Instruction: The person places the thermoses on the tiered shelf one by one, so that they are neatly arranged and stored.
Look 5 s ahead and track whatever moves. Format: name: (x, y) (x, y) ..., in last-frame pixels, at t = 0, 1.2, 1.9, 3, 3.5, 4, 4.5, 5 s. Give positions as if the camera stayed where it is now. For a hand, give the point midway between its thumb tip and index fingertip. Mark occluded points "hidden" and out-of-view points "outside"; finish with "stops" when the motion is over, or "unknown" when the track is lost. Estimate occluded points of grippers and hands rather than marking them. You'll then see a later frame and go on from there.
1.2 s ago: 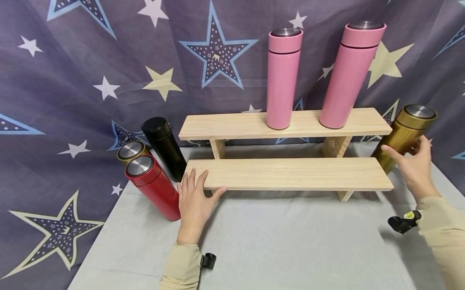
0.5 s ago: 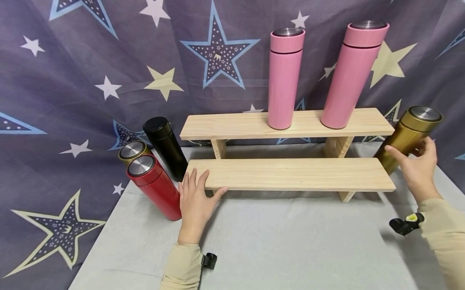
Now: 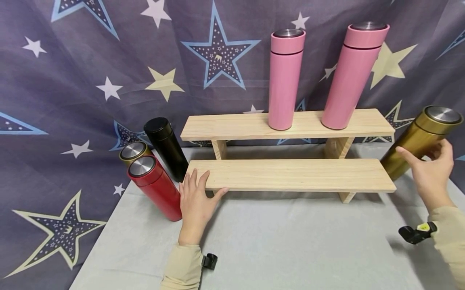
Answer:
gold thermos: (418, 143) (439, 148) (441, 148) (429, 140) (415, 138) (388, 136) (358, 137) (338, 136)
right hand: (409, 141) (438, 138) (444, 132) (423, 142) (404, 142) (376, 141) (347, 140) (328, 139)

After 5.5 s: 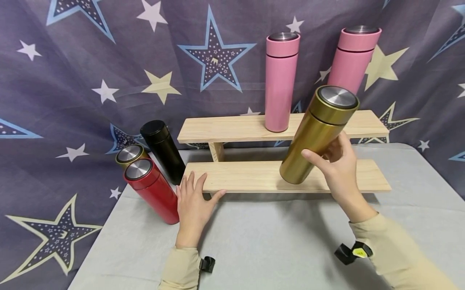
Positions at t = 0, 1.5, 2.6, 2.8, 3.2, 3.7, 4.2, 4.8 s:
gold thermos: (316, 135) (274, 127) (253, 110) (250, 107) (243, 98) (236, 88) (231, 84) (230, 83)
right hand: (306, 138) (266, 127) (246, 110) (244, 106) (237, 98) (230, 87) (225, 83) (223, 81)

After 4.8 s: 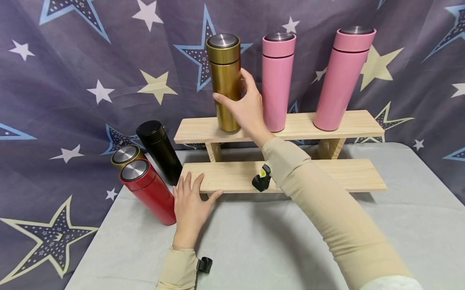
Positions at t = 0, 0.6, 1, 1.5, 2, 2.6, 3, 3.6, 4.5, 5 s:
right hand: (220, 81) (217, 82) (221, 82) (220, 83) (220, 85) (226, 94) (235, 103) (255, 120) (290, 144) (321, 149)

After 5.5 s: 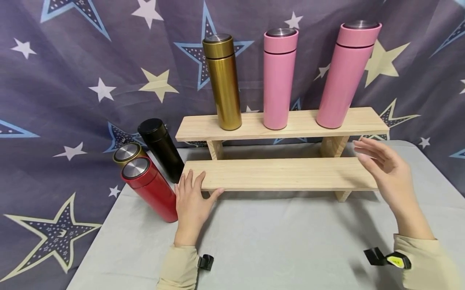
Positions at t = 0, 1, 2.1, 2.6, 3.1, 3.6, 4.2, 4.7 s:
left hand: (209, 181) (210, 181) (209, 181) (209, 181) (207, 177) (206, 177) (186, 195) (153, 210)
right hand: (353, 148) (375, 155) (371, 167) (367, 168) stops

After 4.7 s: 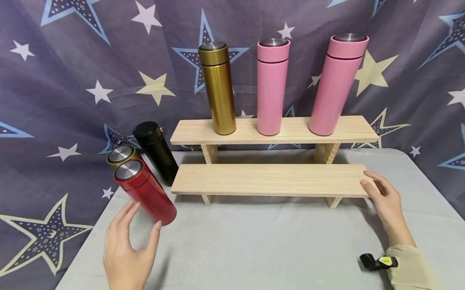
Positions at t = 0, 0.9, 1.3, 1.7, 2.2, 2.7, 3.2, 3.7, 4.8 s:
red thermos: (147, 192) (147, 192) (147, 192) (147, 191) (147, 193) (146, 194) (159, 195) (186, 194) (247, 191)
left hand: (145, 211) (139, 200) (139, 195) (141, 191) (140, 191) (141, 194) (155, 197) (182, 196) (242, 192)

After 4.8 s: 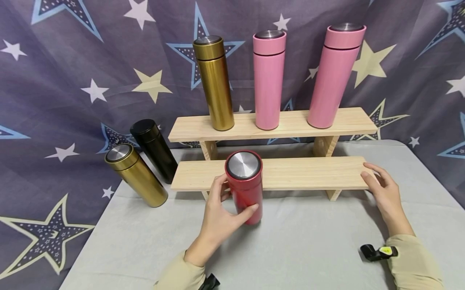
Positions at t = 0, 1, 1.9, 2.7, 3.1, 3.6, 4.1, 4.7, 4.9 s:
red thermos: (246, 187) (286, 166) (324, 148) (336, 137) (338, 138) (333, 137) stops
left hand: (241, 188) (280, 166) (313, 149) (327, 136) (329, 138) (324, 136) (325, 135) stops

